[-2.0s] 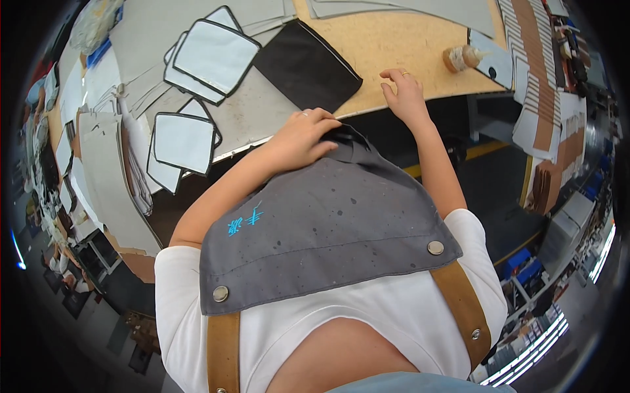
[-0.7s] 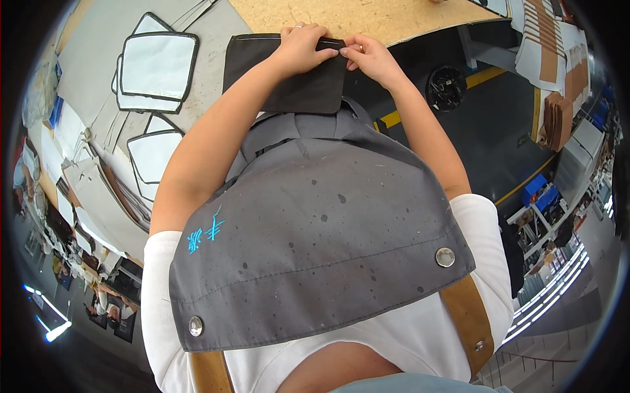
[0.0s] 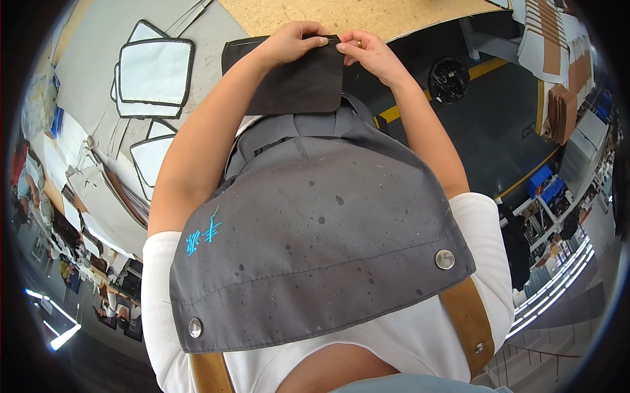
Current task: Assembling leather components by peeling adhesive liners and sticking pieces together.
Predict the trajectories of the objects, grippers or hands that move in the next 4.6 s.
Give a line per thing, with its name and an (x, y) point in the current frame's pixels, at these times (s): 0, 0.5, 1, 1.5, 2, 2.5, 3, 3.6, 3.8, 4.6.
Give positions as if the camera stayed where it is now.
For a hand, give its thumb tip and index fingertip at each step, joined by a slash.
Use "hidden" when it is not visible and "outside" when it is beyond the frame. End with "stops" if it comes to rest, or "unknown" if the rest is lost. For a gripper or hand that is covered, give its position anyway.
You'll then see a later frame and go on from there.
black stitched leather piece: (285, 76) (283, 76) (284, 69) (273, 67) (260, 61) (234, 82) (239, 119) (223, 165) (227, 153) (205, 141)
left hand: (326, 43)/(326, 42) (324, 40)/(324, 40) (277, 54)/(280, 43) (298, 102)/(305, 79) (259, 90)/(271, 78) (207, 95)/(205, 70) (231, 114)/(217, 102) (226, 151)/(216, 143) (224, 139)/(208, 136) (198, 116)/(184, 92)
right hand: (336, 47)/(335, 45) (326, 41)/(334, 48) (365, 37)/(358, 51) (325, 66)/(334, 87) (349, 38)/(342, 33) (293, 60)/(285, 52) (265, 91)/(255, 84) (249, 128)/(246, 114) (250, 121)/(246, 107) (231, 101)/(229, 88)

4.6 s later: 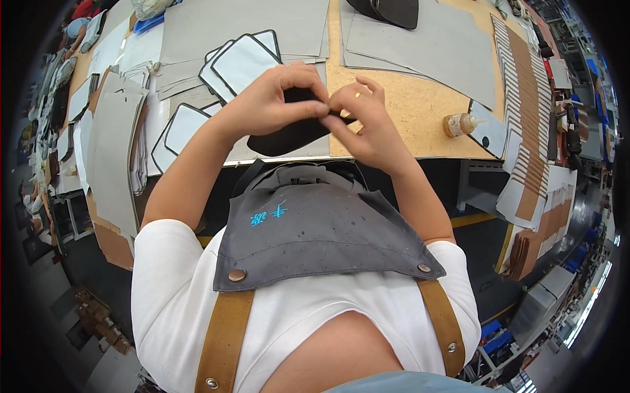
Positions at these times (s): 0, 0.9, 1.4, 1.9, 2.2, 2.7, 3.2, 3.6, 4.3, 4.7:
black stitched leather piece: (295, 129) (308, 109) (314, 117) (316, 112) (320, 112) (324, 114) (325, 113) (326, 119) (339, 134) (336, 124)
left hand: (316, 110)/(318, 93) (277, 97)/(285, 91) (280, 99)/(288, 92) (282, 98)/(296, 90) (291, 100)/(303, 90) (301, 101)/(304, 94) (298, 100)/(309, 96) (304, 104)/(315, 99) (336, 100)/(344, 98) (344, 114)/(342, 108)
right hand: (330, 120)/(335, 113) (350, 100)/(354, 78) (349, 109)/(349, 100) (350, 113)/(353, 107) (354, 110)/(361, 109) (357, 114)/(363, 111) (355, 114)/(355, 106) (360, 117)/(362, 111) (357, 123)/(367, 117) (353, 119)/(360, 115)

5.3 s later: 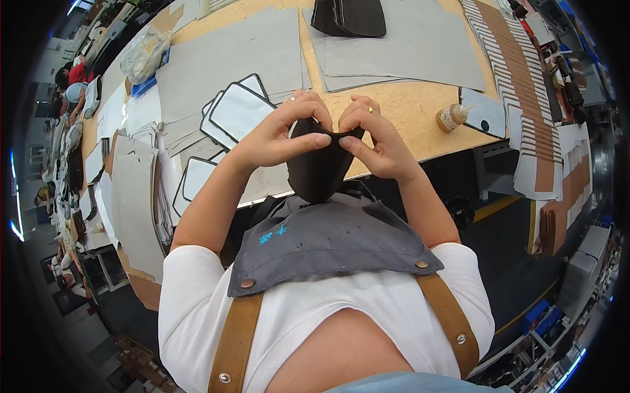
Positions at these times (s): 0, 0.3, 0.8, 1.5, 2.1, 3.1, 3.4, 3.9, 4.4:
black stitched leather piece: (319, 162) (318, 165) (309, 151) (311, 154) (312, 163) (329, 107) (329, 76) (366, 105) (376, 3)
left hand: (328, 143)/(322, 136) (330, 146)/(326, 140) (327, 138)/(324, 131) (319, 142)/(314, 138) (323, 141)/(320, 139) (299, 92)/(301, 89) (288, 74)/(293, 61) (333, 133)/(336, 124) (336, 157)/(342, 150)
right hand: (343, 144)/(344, 136) (341, 149)/(345, 143) (337, 141)/(343, 137) (340, 141)/(343, 137) (328, 140)/(334, 141) (340, 101)/(337, 87) (362, 112)/(353, 107) (374, 137)/(378, 132) (406, 34)/(410, 26)

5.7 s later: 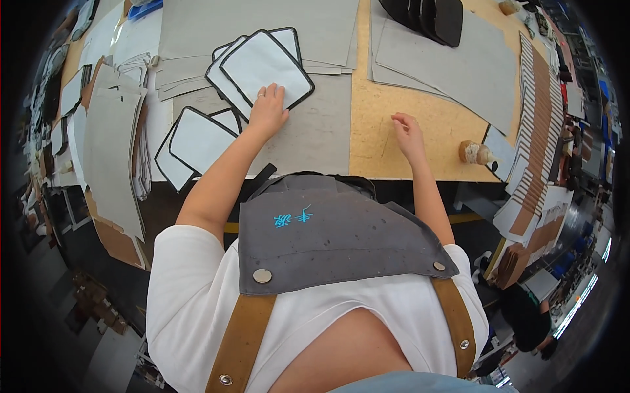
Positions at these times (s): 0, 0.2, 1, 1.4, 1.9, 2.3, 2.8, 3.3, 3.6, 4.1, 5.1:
white panel with black border: (267, 72) (265, 74) (299, 44) (354, 137) (348, 136) stops
white panel with black border: (230, 84) (230, 84) (230, 84) (251, 79) stops
large gray cardboard sheet: (112, 142) (112, 142) (112, 142) (112, 142) (112, 142) (112, 142) (112, 142) (113, 163) (110, 164) (64, 201) (72, 151)
black leather panel with pale backing and round cutout: hidden hidden hidden hidden hidden hidden hidden hidden hidden (108, 217) (116, 148)
black rounded leather panel: hidden hidden hidden hidden hidden hidden hidden hidden hidden (86, 196) (101, 131)
black rounded leather panel: hidden hidden hidden hidden hidden hidden hidden hidden hidden (49, 173) (51, 138)
left hand: (283, 111)/(280, 89) (283, 115)/(281, 93) (257, 105)/(245, 89) (261, 103)/(256, 91) (305, 147)/(307, 142) (268, 169)/(266, 160) (155, 129)/(141, 124) (148, 138)/(135, 125) (139, 151)/(129, 139) (64, 221)/(64, 216) unknown
right hand: (394, 121)/(393, 117) (352, 112)/(352, 104) (329, 71)/(328, 65) (391, 134)/(396, 120) (413, 141)/(416, 131) (367, 133)/(361, 122) (342, 141)/(339, 140) (297, 146)/(295, 145) (282, 147)/(282, 146) (262, 144)/(263, 143) (135, 150)/(141, 157)

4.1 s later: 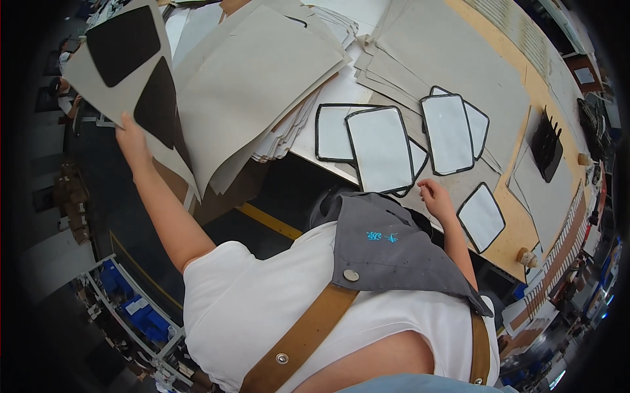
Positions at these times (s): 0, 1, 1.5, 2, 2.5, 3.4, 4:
white panel with black border: (448, 135) (448, 135) (448, 135) (446, 143) (391, 158) stops
white panel with black border: (476, 126) (476, 126) (476, 126) (479, 132) (436, 130) stops
large gray cardboard sheet: (133, 88) (219, 38) (460, 37) (455, 62) (455, 73) stops
black leather panel with pale backing and round cutout: (182, 147) (302, 90) (498, 61) (480, 82) (482, 98) (478, 98) (482, 92)
black rounded leather panel: (157, 103) (264, 51) (462, 25) (458, 59) (458, 69) stops
black rounded leather panel: (123, 45) (174, 3) outside (418, 21) (415, 31) stops
left hand: (124, 112)/(126, 106) (78, 51)/(87, 29) (413, 31)/(417, 37) (425, 109)/(418, 98) (380, 110)/(381, 86) (446, 126)/(457, 110) (442, 125)/(453, 109)
right hand: (423, 187)/(419, 186) (332, 114)/(311, 121) (514, 112)/(519, 106) (504, 122)/(508, 117) (494, 120)/(505, 119) (487, 110)/(490, 115) (489, 101)/(484, 100)

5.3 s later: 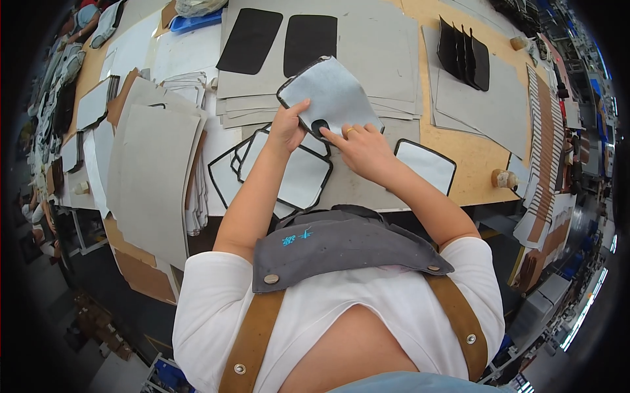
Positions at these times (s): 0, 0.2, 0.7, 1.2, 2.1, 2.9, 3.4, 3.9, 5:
black leather panel with pale backing and round cutout: (330, 101) (318, 125) (324, 168) (344, 185) (415, 183) (358, 111) (374, 125) (419, 161) (413, 186)
left hand: (309, 98)/(310, 87) (294, 118)/(300, 104) (304, 160)/(311, 143) (321, 158)/(325, 145) (419, 160)/(417, 153) (311, 92)/(325, 83) (306, 107)/(312, 92) (415, 145)/(414, 135) (419, 149)/(414, 148)
right hand: (345, 148)/(330, 130) (357, 152)/(354, 141) (360, 128)/(358, 119) (388, 148)/(385, 141) (445, 154)/(444, 144) (463, 180)/(465, 182) (437, 136)/(428, 125) (428, 144)/(429, 139) (432, 152)/(434, 148)

